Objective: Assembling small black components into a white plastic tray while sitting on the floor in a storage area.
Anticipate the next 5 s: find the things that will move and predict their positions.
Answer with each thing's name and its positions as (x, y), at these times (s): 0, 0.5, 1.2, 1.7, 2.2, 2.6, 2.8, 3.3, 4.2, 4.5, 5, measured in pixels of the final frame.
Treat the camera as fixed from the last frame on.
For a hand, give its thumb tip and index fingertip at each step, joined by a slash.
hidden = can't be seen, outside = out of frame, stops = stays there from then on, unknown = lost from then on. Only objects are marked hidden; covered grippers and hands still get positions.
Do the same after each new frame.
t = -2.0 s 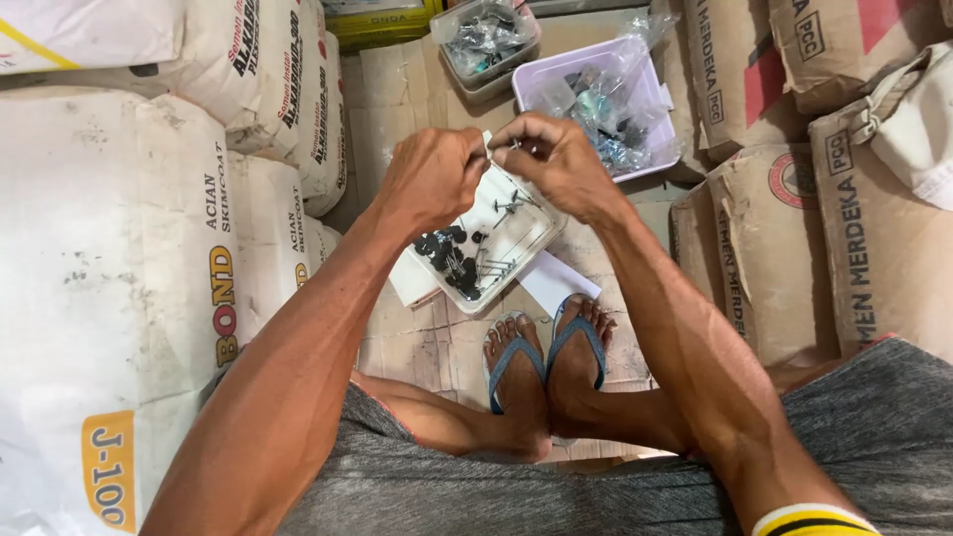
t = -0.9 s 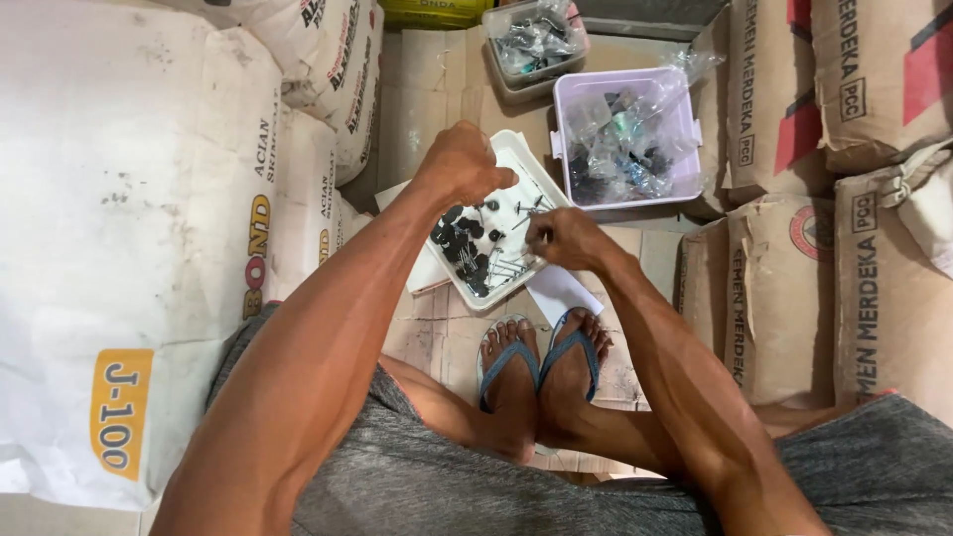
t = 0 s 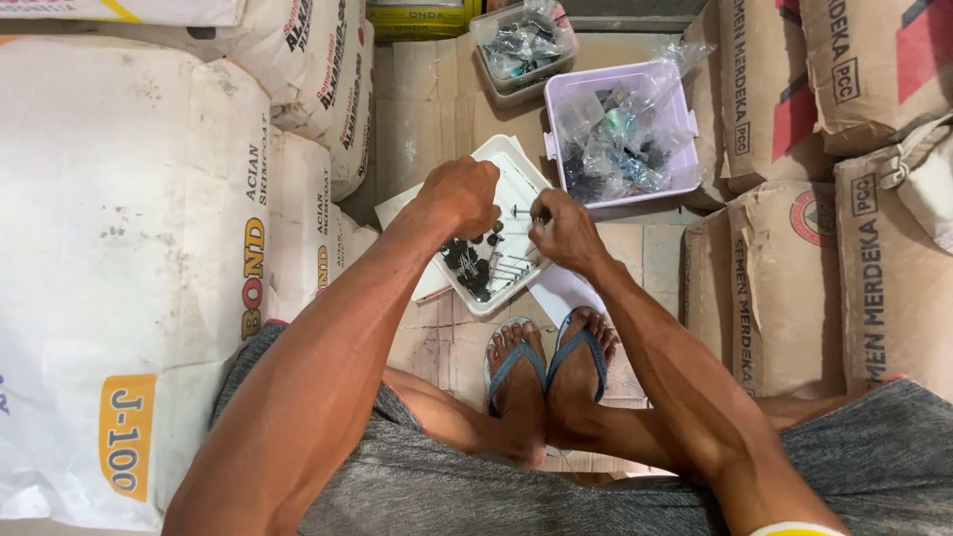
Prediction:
silver roofing nail: hidden (546, 219) (546, 219) (544, 202) (543, 185) (542, 170) (545, 157) (543, 150) hidden hidden hidden
silver roofing nail: (521, 211) (521, 211) (521, 211) (521, 211) (521, 211) (521, 211) (521, 211) (521, 211) (521, 211) (524, 189) (530, 137)
left hand: (489, 205)/(480, 200) (508, 176)/(499, 196) (532, 183)/(514, 178) (483, 201)/(464, 198) (483, 210)/(471, 207) (520, 178)/(513, 182) (534, 170)/(533, 176) (511, 153)/(515, 163) (506, 201)/(503, 190) (491, 203)/(482, 197) (529, 136)/(520, 132)
right hand: (535, 227)/(534, 217) (546, 185)/(543, 171) (528, 192)/(528, 175) (535, 249)/(532, 248) (545, 243)/(541, 234) (553, 156)/(551, 141) (555, 138)/(560, 127) (538, 159)/(541, 133) (534, 245)/(533, 245) (531, 226)/(532, 223) (530, 155)/(525, 153)

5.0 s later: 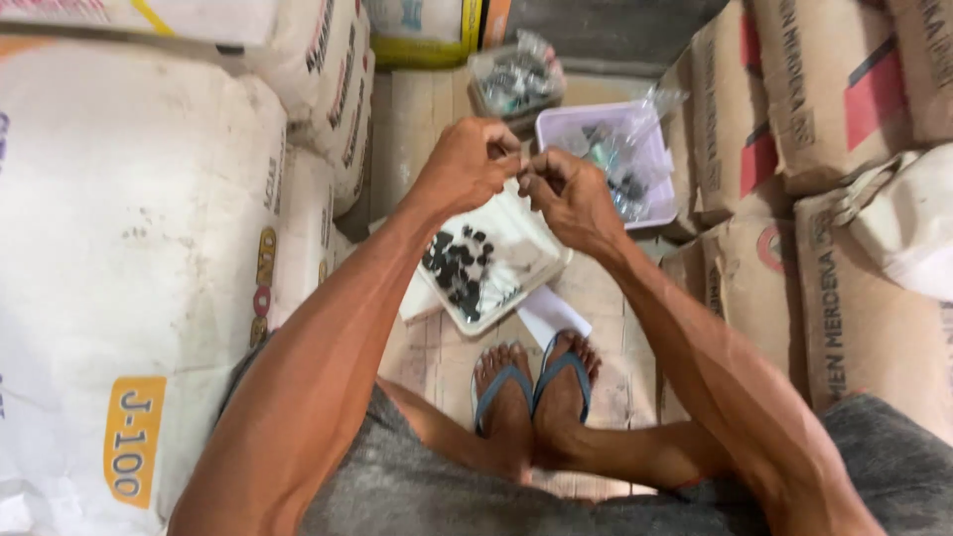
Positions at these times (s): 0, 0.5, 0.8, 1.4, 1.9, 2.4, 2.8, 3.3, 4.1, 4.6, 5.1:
silver roofing nail: hidden hidden hidden hidden hidden hidden (499, 178) (527, 153) (522, 176) hidden hidden
left hand: (527, 162)/(518, 158) (544, 149)/(539, 148) (549, 149)/(539, 149) (533, 196)/(525, 204) (484, 229)/(470, 222) (471, 222)/(466, 222) (483, 150)/(467, 135) (532, 152)/(523, 152) (519, 192)/(514, 195) (482, 233)/(480, 230) (477, 223)/(479, 214)
right hand: (528, 179)/(522, 178) (541, 176)/(538, 179) (546, 171)/(540, 179) (532, 189)/(534, 180) (522, 271)/(521, 264) (481, 252)/(491, 247) (509, 196)/(507, 201) (523, 184)/(525, 187) (522, 185)/(521, 170) (532, 226)/(528, 219) (486, 290)/(479, 281)

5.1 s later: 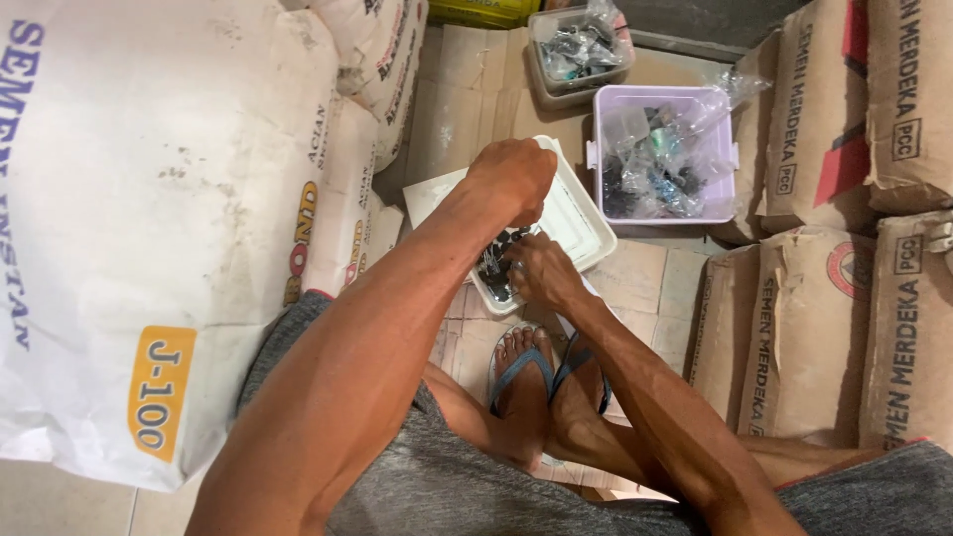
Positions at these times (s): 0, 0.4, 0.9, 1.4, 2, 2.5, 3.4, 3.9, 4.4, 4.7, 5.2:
black rubber washer: hidden hidden (552, 244) (553, 210) (553, 160) (558, 145) hidden hidden hidden hidden hidden
left hand: (527, 201)/(529, 192) (522, 205)/(529, 195) (514, 216)/(518, 208) (562, 176)/(563, 185) (541, 157)/(550, 156) (543, 151)/(554, 144) (566, 163)/(568, 168) (523, 205)/(529, 199) (521, 211)/(526, 197) (519, 212)/(524, 199) (517, 194)/(522, 195)
right hand: (515, 272)/(508, 262) (511, 277)/(510, 271) (560, 246)/(558, 239) (571, 186)/(572, 179) (557, 261)/(556, 258) (590, 174)/(587, 168) (573, 186)/(575, 169) (556, 248)/(560, 233) (519, 273)/(509, 260) (525, 270)/(525, 265) (547, 219)/(545, 215)

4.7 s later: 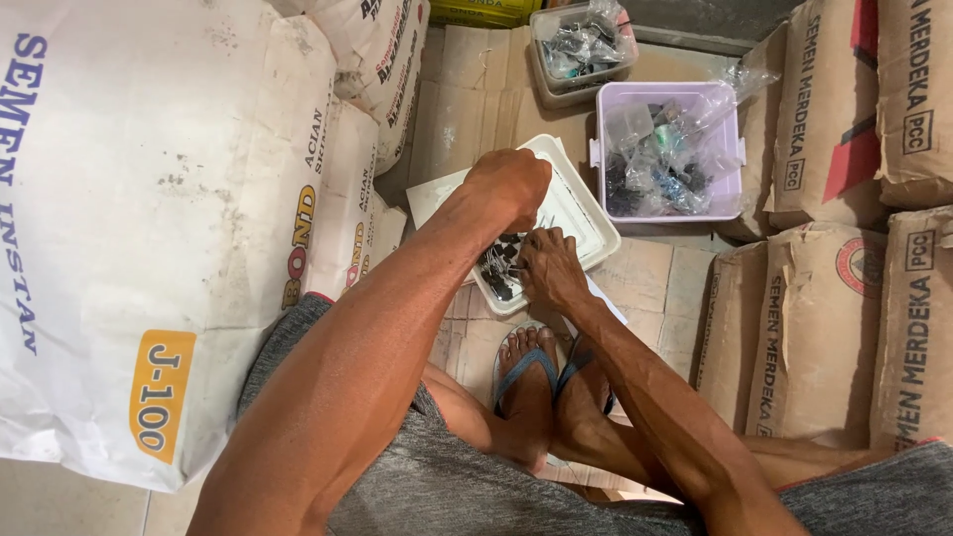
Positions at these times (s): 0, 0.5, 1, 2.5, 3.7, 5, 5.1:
black rubber washer: hidden (539, 213) (554, 170) hidden hidden hidden hidden
silver roofing nail: hidden hidden (601, 152) (562, 219) hidden hidden hidden
left hand: (517, 214)/(522, 201) (514, 196)/(519, 196) (545, 160)/(548, 166) (523, 172)/(533, 182) (519, 210)/(520, 201) (516, 162)/(522, 168) (516, 163)/(523, 164)
right hand: (526, 271)/(526, 266) (545, 220)/(543, 217) (590, 166)/(594, 166) (553, 226)/(553, 220) (526, 269)/(525, 258) (548, 243)/(551, 238) (561, 216)/(558, 212)

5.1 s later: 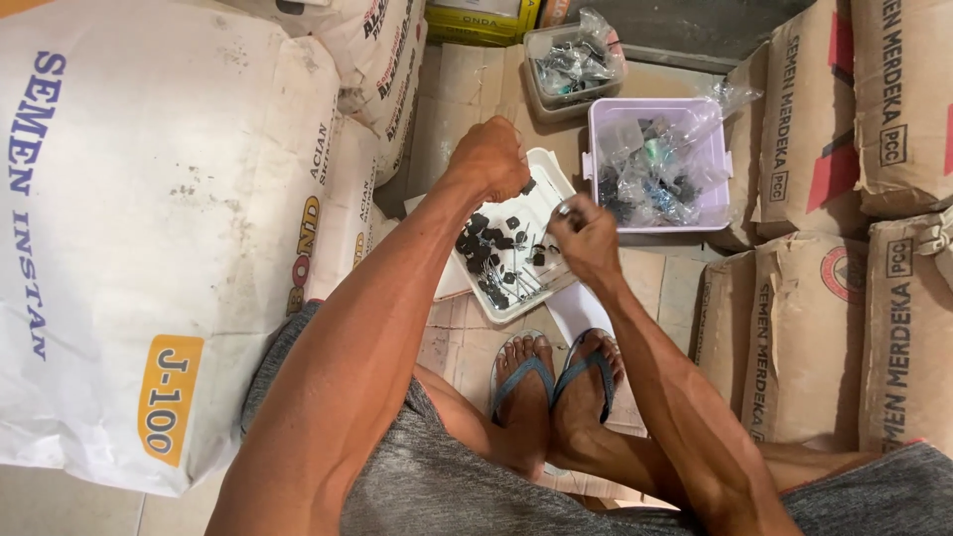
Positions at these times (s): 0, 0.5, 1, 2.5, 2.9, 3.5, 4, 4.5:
silver roofing nail: (566, 213) (556, 188) (563, 188) (542, 239) hidden hidden hidden hidden
left hand: (512, 173)/(518, 175) (521, 176)/(525, 181) (530, 173)/(534, 178) (520, 209)/(523, 204) (514, 198)/(521, 198) (505, 191)/(512, 189) (507, 155)/(513, 162) (503, 156)/(509, 171)
right hand: (555, 224)/(553, 221) (553, 192)/(551, 185) (556, 186)/(555, 157) (541, 250)/(546, 245) (490, 257)/(479, 248) (523, 198)/(523, 198) (521, 244)/(514, 238) (512, 284)/(522, 281)

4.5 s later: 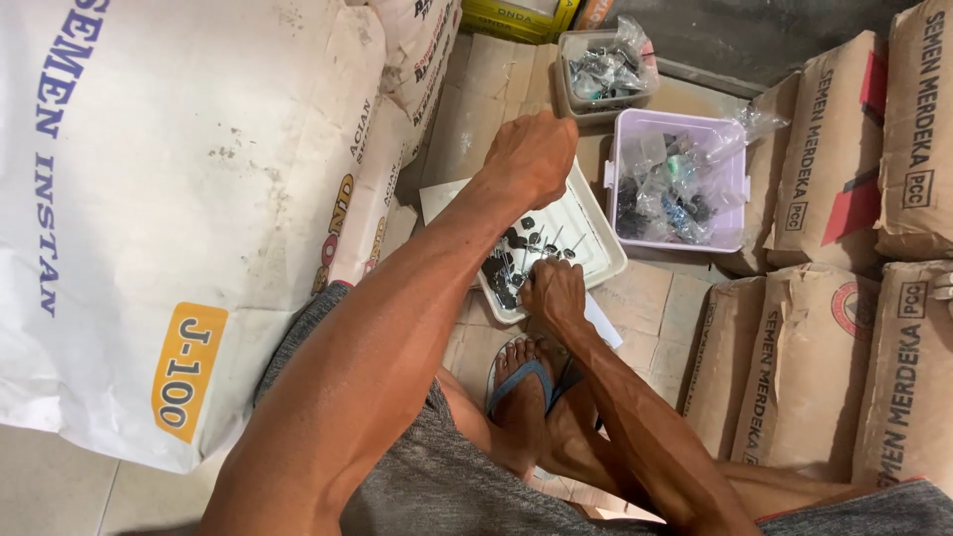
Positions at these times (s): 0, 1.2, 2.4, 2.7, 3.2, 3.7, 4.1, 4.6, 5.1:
silver roofing nail: hidden (593, 194) (557, 257) hidden hidden hidden hidden hidden hidden
black rubber washer: hidden hidden hidden hidden hidden (598, 191) (610, 188) (630, 184) (562, 170)
left hand: (544, 152)/(549, 169) (571, 167)/(573, 179) (542, 201)/(543, 202) (537, 190)/(541, 194) (542, 198)/(547, 194) (595, 177)/(581, 188) (583, 168)/(580, 176) (621, 178)/(634, 180) (557, 165)/(562, 159)
right hand: (527, 284)/(536, 281) (600, 200)/(596, 186) (561, 258)/(562, 254) (526, 253)/(525, 241) (540, 250)/(537, 246) (605, 191)/(605, 192) (577, 210)/(575, 205) (553, 282)/(552, 278) (605, 206)/(604, 205)

